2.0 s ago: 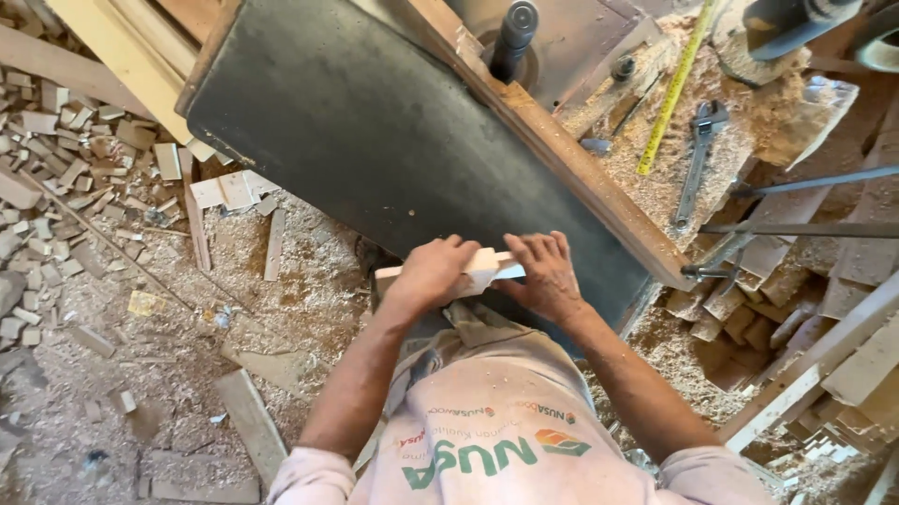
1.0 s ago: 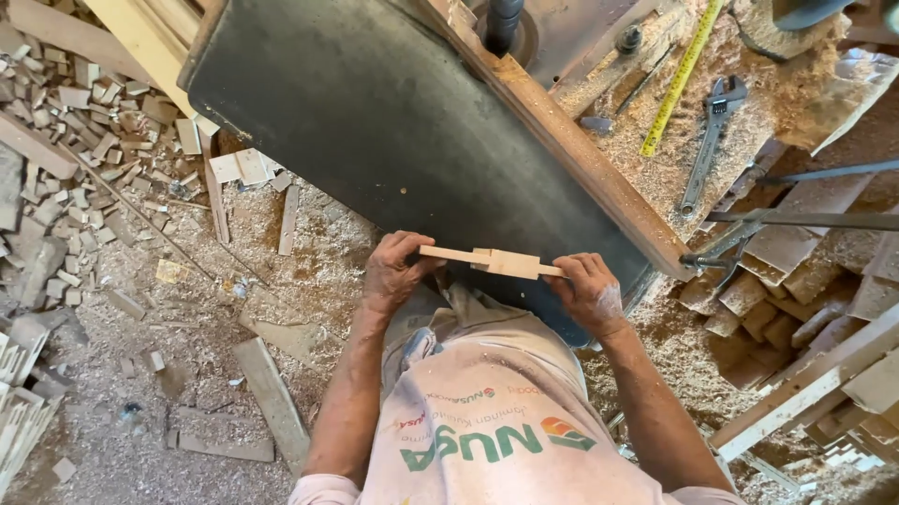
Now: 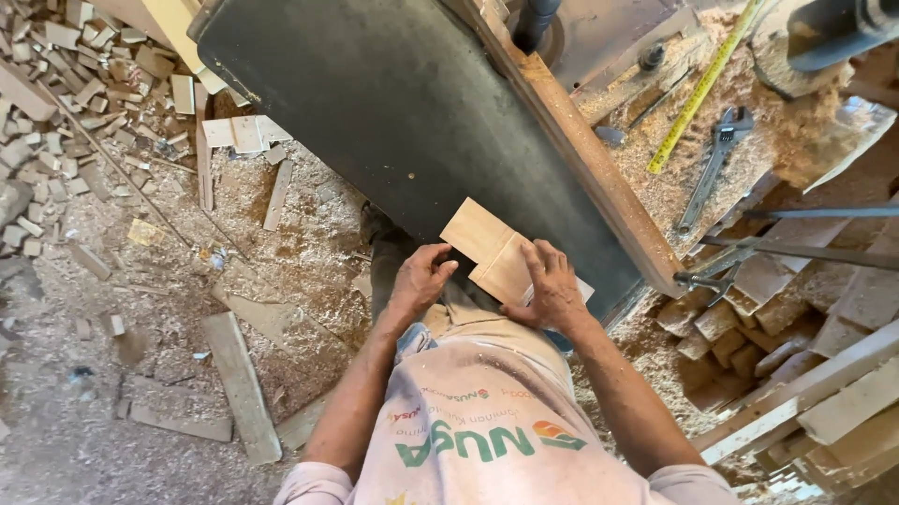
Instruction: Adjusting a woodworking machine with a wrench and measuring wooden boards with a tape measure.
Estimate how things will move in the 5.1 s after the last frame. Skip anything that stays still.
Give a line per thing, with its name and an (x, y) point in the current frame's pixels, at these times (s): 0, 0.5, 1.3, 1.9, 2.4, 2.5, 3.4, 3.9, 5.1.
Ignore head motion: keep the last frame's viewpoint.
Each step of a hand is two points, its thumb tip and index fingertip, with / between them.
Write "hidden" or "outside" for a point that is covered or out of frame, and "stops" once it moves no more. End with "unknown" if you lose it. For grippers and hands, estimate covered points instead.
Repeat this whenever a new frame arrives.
pale stepped wooden joint piece: (511, 261) (536, 273) (532, 273) (541, 254) (548, 228) (550, 228) (540, 193) (533, 178) (498, 122)
left hand: (456, 263)/(450, 246) (459, 261)/(454, 243) (483, 247)/(480, 235) (480, 238)/(473, 228) (515, 246)/(502, 253) (519, 245)/(507, 253) (513, 205)/(502, 220) (506, 193)/(495, 212) (483, 133)/(469, 151)
right hand: (503, 311)/(522, 244) (555, 282)/(537, 257) (571, 281)/(534, 278) (557, 292)/(550, 233) (533, 269)/(545, 229) (533, 266)/(544, 227) (510, 225)/(535, 191) (505, 216)/(526, 179) (473, 158)/(489, 125)

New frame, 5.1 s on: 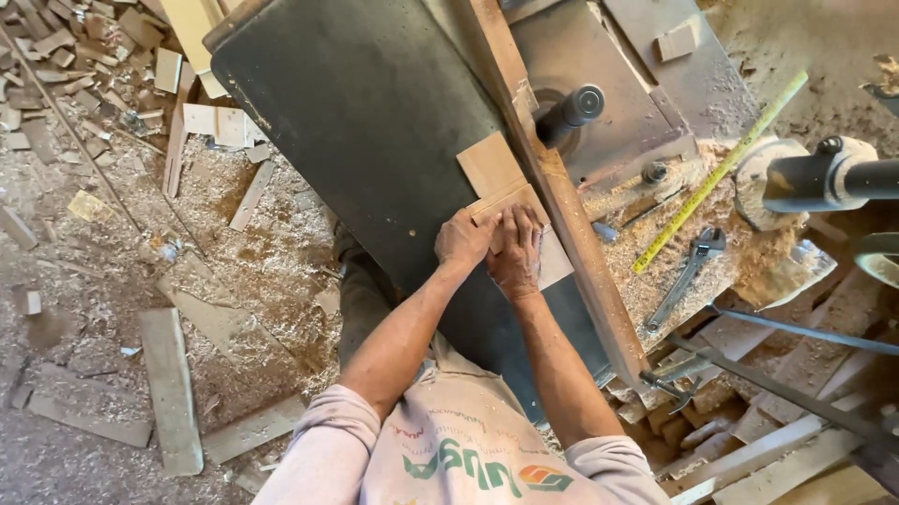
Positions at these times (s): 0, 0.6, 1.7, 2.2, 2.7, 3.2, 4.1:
pale stepped wooden joint piece: (511, 206) (514, 196) (517, 182) (517, 174) (508, 158) (498, 142) (486, 131)
left hand: (494, 213)/(476, 223) (496, 202)/(477, 212) (498, 187)/(474, 204) (498, 182)/(469, 200) (486, 166)/(454, 184) (479, 147)/(445, 166) (464, 137)/(435, 151)
right hand: (481, 235)/(504, 210) (483, 221)/(507, 196) (489, 207)/(512, 180) (491, 199)/(512, 173) (486, 180)/(507, 155) (478, 160)/(498, 136) (465, 145)/(484, 123)

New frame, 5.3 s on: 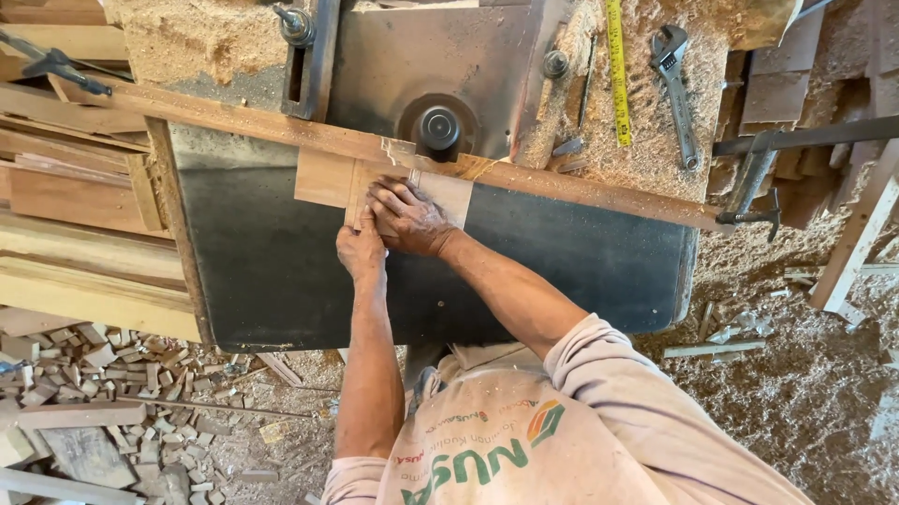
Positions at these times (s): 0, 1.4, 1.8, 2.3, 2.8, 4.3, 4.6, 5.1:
pale stepped wooden joint piece: (374, 188) (427, 312) (440, 318) (449, 350) (447, 354) (452, 436) (439, 432) (441, 408)
yellow measuring tape strip: (615, 31) (615, 31) (615, 31) (615, 31) (615, 31) (613, 28) (644, 55) (666, 271)
left hand: (365, 204)/(365, 231) (421, 326)/(421, 344) (422, 333)/(427, 349) (442, 373)/(441, 360) (465, 370)/(437, 364) (404, 452)/(442, 405) (408, 436)/(448, 400) (411, 424)/(455, 390)
right hand: (371, 229)/(365, 199) (461, 349)/(460, 317) (502, 343)/(515, 321) (515, 356)/(521, 348) (522, 361)/(513, 349) (604, 91)/(630, 84) (641, 114)/(647, 107) (695, 315)/(703, 313)

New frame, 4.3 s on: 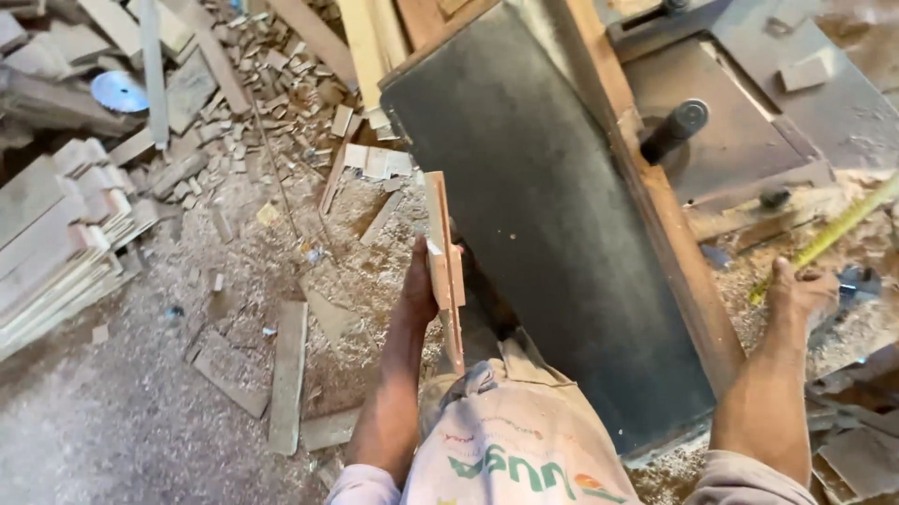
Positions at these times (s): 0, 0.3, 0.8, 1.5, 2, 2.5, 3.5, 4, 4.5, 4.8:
pale stepped wooden joint piece: (444, 274) (432, 270) (452, 262) (445, 280) (430, 295) (436, 308) (437, 310) (442, 310) stops
yellow measuring tape strip: (840, 226) (853, 242) (673, 403) (598, 377) (592, 373) (593, 363) (586, 337) (595, 335) (602, 321) (603, 317)
left hand: (416, 235)/(464, 253) (416, 245)/(465, 261) (428, 241)/(470, 267) (422, 253)/(438, 279) (411, 268)/(423, 294) (422, 276)/(430, 301) (419, 286)/(408, 306) (427, 285)/(413, 303) (433, 281)/(419, 299) (434, 282)/(419, 298)
right hand: (782, 256)/(802, 274) (804, 275)/(812, 279) (651, 463)/(658, 470) (594, 362)/(612, 349) (538, 359)/(557, 336) (540, 345)/(542, 342) (518, 338)/(522, 350) (521, 339)/(527, 352) (525, 332)/(532, 344) (525, 330)/(533, 343)

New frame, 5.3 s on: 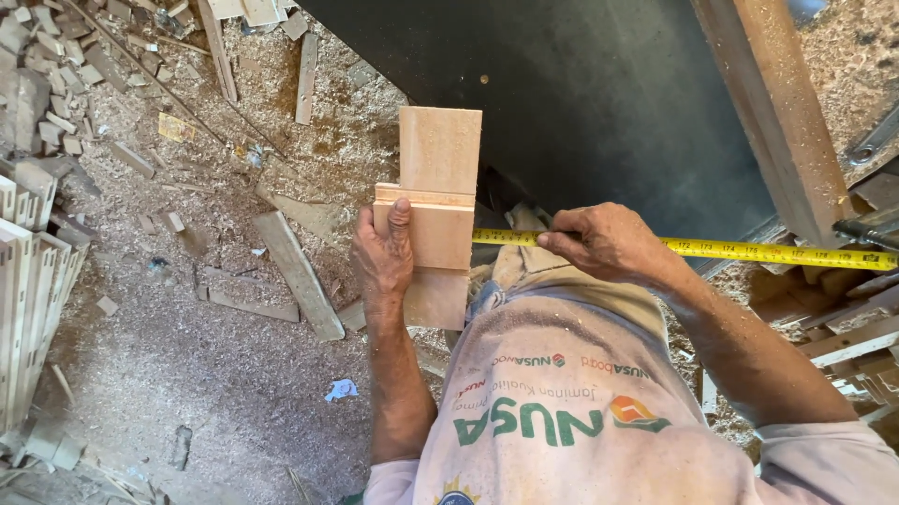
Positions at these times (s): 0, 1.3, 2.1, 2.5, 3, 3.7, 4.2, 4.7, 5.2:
pale stepped wooden joint piece: (435, 227) (442, 220) (438, 225) (392, 205) (399, 200) (369, 221) (423, 245) (425, 238) (427, 232)
yellow measuring tape strip: (678, 247) (676, 241) (655, 244) (603, 263) (576, 265) (630, 284) (655, 278) (670, 270) (675, 268)
left hand: (404, 200)/(395, 218) (413, 193)/(399, 216) (408, 200)/(396, 221) (349, 198)/(376, 210) (347, 202)/(386, 201) (315, 199)/(365, 199) (378, 217)/(421, 227) (383, 211)/(406, 226) (387, 202)/(398, 226)
right hand: (545, 237)/(560, 249) (541, 232)/(550, 236) (517, 243)/(524, 236) (494, 261)/(499, 231) (473, 265)/(451, 223) (487, 248)/(498, 251) (497, 253)/(506, 252) (505, 249)/(514, 250) (506, 246)/(514, 248)

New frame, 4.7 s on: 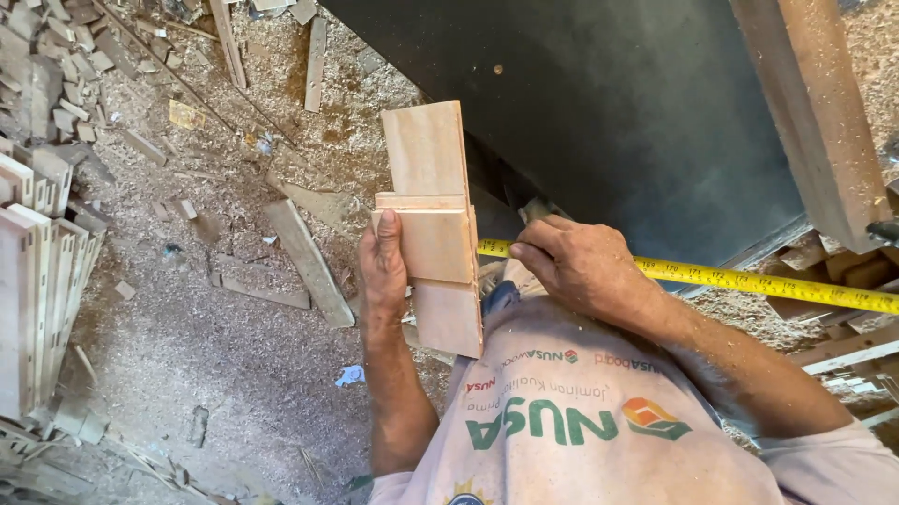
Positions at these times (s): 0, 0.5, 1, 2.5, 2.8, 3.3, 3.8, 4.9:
pale stepped wooden joint piece: (433, 236) (434, 229) (445, 232) (450, 239) (456, 240) (450, 243) (452, 234) (451, 224)
yellow measuring tape strip: (688, 274) (693, 271) (702, 264) (700, 265) (703, 272) (663, 290) (648, 298) (643, 297)
left hand: (389, 208)/(413, 223) (393, 199)/(405, 222) (405, 201)/(408, 229) (413, 210)/(411, 237) (422, 212)/(418, 234) (423, 209)/(413, 233) (431, 192)/(413, 218) (438, 184)/(415, 211)
right hand: (515, 248)/(524, 249) (516, 245)/(524, 247) (517, 247)/(525, 249) (517, 251)/(523, 252) (521, 256)/(527, 257) (513, 268)/(515, 264) (515, 268)/(514, 269) (513, 258)/(511, 263)

